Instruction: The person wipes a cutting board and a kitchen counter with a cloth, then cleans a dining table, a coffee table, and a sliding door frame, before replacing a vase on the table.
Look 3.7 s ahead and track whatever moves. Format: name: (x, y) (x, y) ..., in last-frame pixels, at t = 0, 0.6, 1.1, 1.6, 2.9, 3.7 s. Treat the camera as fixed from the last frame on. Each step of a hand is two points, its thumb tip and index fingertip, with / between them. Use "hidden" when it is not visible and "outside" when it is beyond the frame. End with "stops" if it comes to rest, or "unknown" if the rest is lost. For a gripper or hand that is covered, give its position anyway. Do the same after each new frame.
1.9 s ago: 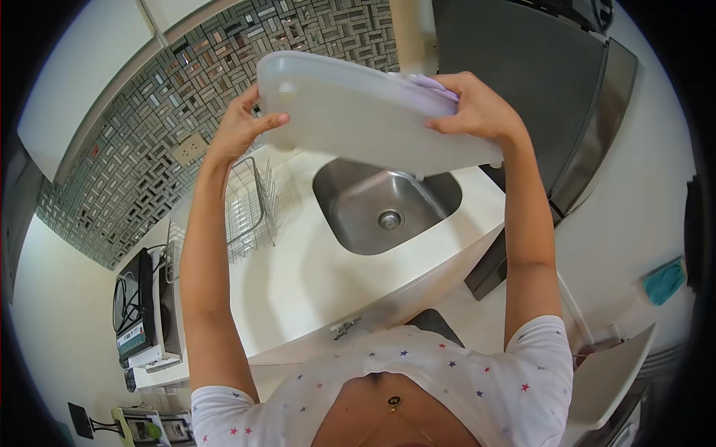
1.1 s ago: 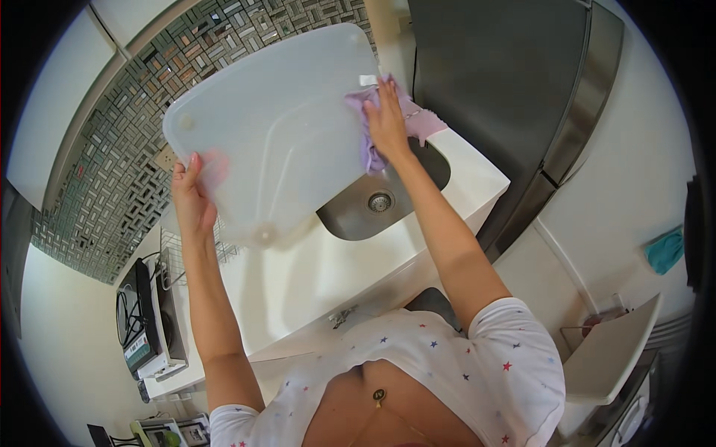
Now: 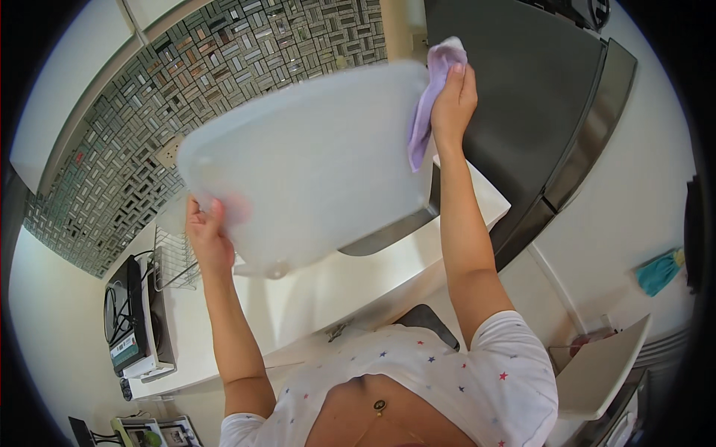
translucent white plastic tray: (313, 168) (305, 191) (349, 246) (307, 297) (377, 194) (356, 243)
purple cloth: (431, 98) (401, 160) (431, 212) (404, 249) (480, 193) (480, 193)
left hand: (213, 199)/(209, 185) (239, 222)/(229, 207) (269, 309)/(268, 299) (244, 356)/(254, 347) (292, 102)/(293, 101) (280, 265)/(290, 267)
right hand: (460, 66)/(449, 61) (402, 88)/(400, 82) (450, 135)/(433, 140) (403, 189)/(400, 199) (472, 85)/(480, 74) (458, 257)/(461, 262)

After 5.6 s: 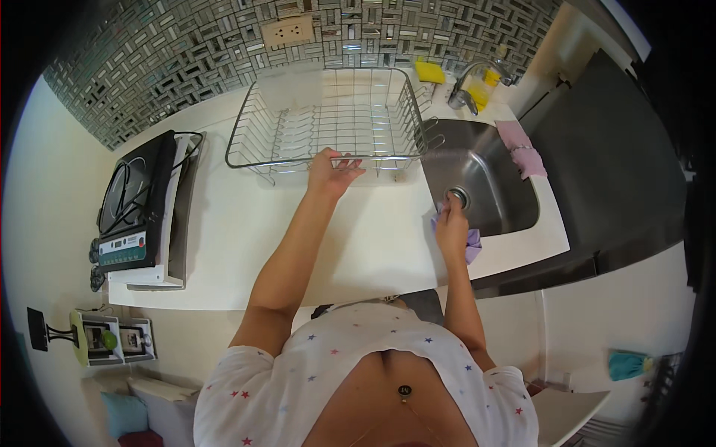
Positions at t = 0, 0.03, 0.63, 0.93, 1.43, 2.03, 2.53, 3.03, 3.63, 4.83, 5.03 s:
purple cloth: (461, 237) (457, 231) (436, 230) (393, 229) (255, 270) (432, 205) (253, 255) (499, 229) (567, 202) (556, 175) (547, 155)
wire dish rack: (330, 123) (330, 123) (307, 115) (291, 118) stops
pink cloth: (520, 149) (520, 149) (520, 149) (520, 149) (520, 149) (520, 149) (520, 149) (520, 149) (520, 149) (504, 153) (461, 162)
left hand: (338, 154)/(334, 153) (339, 154)/(336, 154) (315, 136)/(313, 140) (296, 138)/(297, 142) (170, 208)/(167, 195) (161, 277)/(159, 267) (193, 238)/(196, 226) (283, 245)/(282, 239) (487, 202)/(489, 197) (498, 155)/(502, 143) (455, 166)/(458, 153)
right hand: (445, 209)/(448, 199) (448, 205)/(450, 194) (458, 219)/(457, 209) (413, 223)/(424, 197) (252, 295)/(240, 278) (450, 206)/(453, 206) (231, 300)/(220, 285) (420, 268)/(419, 252) (533, 201)/(535, 191) (533, 197)/(536, 183) (516, 174)/(517, 158)

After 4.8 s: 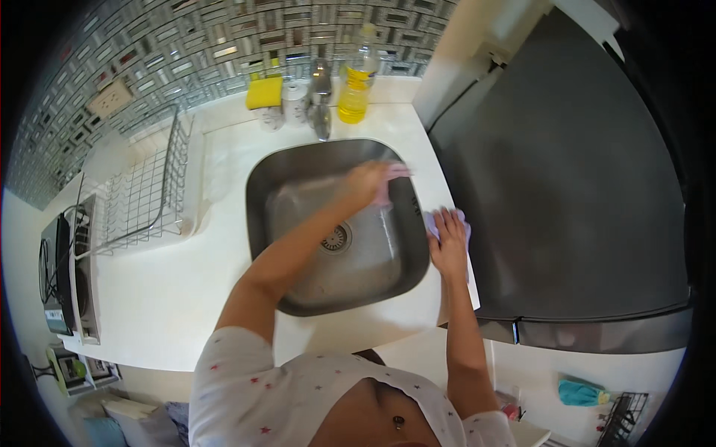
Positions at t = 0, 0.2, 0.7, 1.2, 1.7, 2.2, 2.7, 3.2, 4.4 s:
purple cloth: (447, 227) (429, 193) (394, 111) (397, 186) (409, 134) (344, 110) (351, 116) (394, 115) (443, 232)
pink cloth: (389, 179) (300, 214) (193, 284) stops
yellow dish soap bottle: (357, 80) (357, 80) (357, 80) (357, 80) (357, 106) (298, 227) (293, 232) (285, 233) (364, 73)
left hand: (379, 183)/(385, 165) (285, 224)/(288, 207) (192, 289)/(182, 278) (355, 107)/(346, 92) (367, 121)/(339, 88) (313, 243)/(272, 211) (306, 247)/(261, 216) (298, 247)/(255, 215) (366, 86)/(337, 56)
right hand: (435, 233)/(442, 214) (414, 202)/(415, 180) (386, 117)/(389, 106) (396, 198)/(387, 187) (388, 145)/(398, 127) (321, 128)/(327, 115) (335, 122)/(334, 110) (379, 120)/(383, 107) (427, 237)/(439, 220)

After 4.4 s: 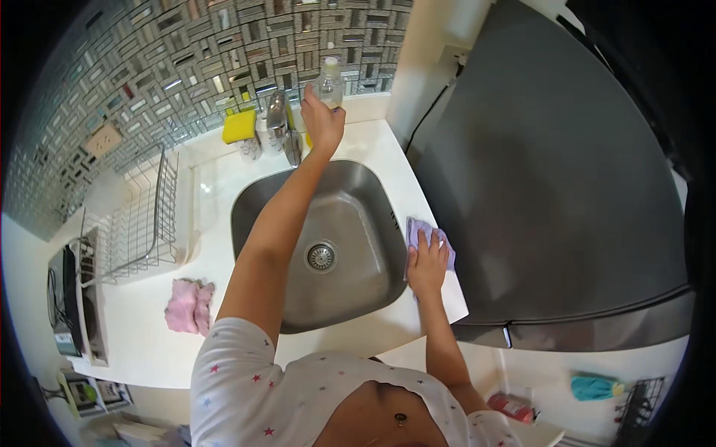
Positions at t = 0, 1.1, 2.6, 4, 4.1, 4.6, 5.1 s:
purple cloth: (428, 242) (267, 170) (109, 67) (408, 70) (395, 132) (292, 281) (275, 274)
left hand: (338, 108)/(307, 83) (271, 263)/(269, 254) (274, 268)/(272, 260) (286, 270)/(285, 259) (286, 263)/(284, 251) (288, 254)/(285, 255) (256, 264)/(256, 254)
right hand: (413, 249)/(423, 232) (269, 181)/(254, 168) (106, 76)/(101, 72) (411, 46)/(417, 41) (386, 97)/(383, 99) (310, 171)/(314, 170) (303, 242)/(298, 240)

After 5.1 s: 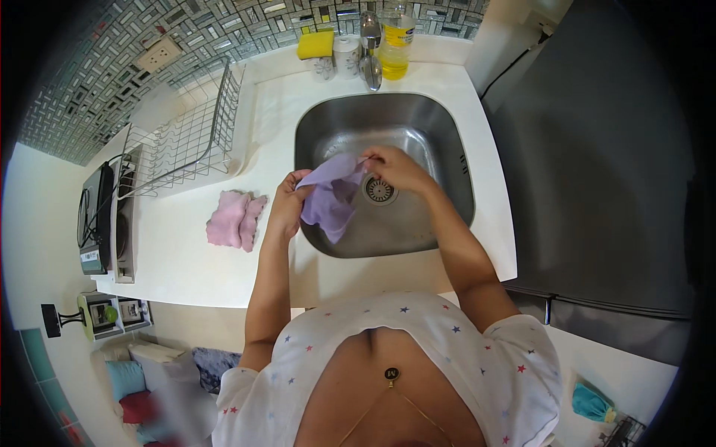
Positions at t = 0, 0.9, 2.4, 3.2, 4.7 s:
purple cloth: (332, 196) (356, 199) outside outside outside
left hand: (314, 182)/(315, 174) (313, 173)/(316, 173) outside outside outside
right hand: (367, 167)/(362, 165) (382, 203)/(393, 195) outside outside outside

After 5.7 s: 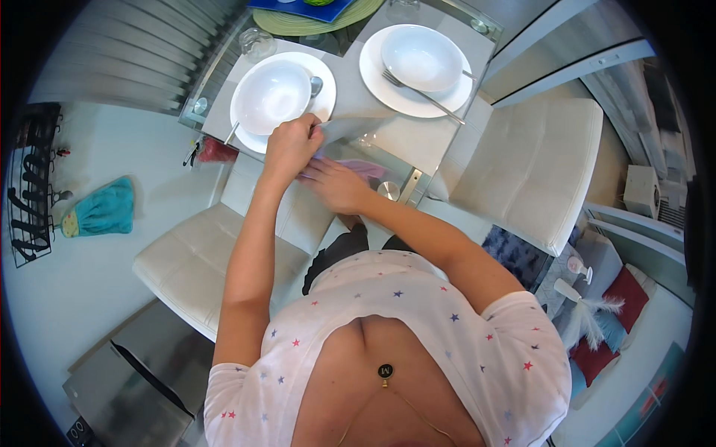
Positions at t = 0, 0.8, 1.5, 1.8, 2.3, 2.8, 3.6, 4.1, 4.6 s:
purple cloth: (352, 171) (385, 178) (439, 186) (380, 170) (350, 192) (425, 136) (474, 186) (438, 179) (457, 147)
gray checked placemat: (416, 89) (416, 89) (412, 82) (418, 69) (421, 70) (420, 70) (411, 82) stops
left hand: (315, 131)/(313, 127) (309, 134)/(310, 120) (386, 153)/(390, 148) (382, 107)/(381, 102) (384, 112)/(382, 106) (387, 112)/(384, 108) (391, 157)/(396, 146) (407, 190)/(408, 161) (288, 175)/(282, 162)
right hand: (319, 195)/(303, 180) (356, 188)/(359, 162) (438, 201)/(437, 178) (385, 190)/(372, 176) (331, 211)/(316, 204) (409, 142)/(411, 125) (499, 166)/(499, 162) (440, 151)/(445, 135) (457, 119)/(457, 99)

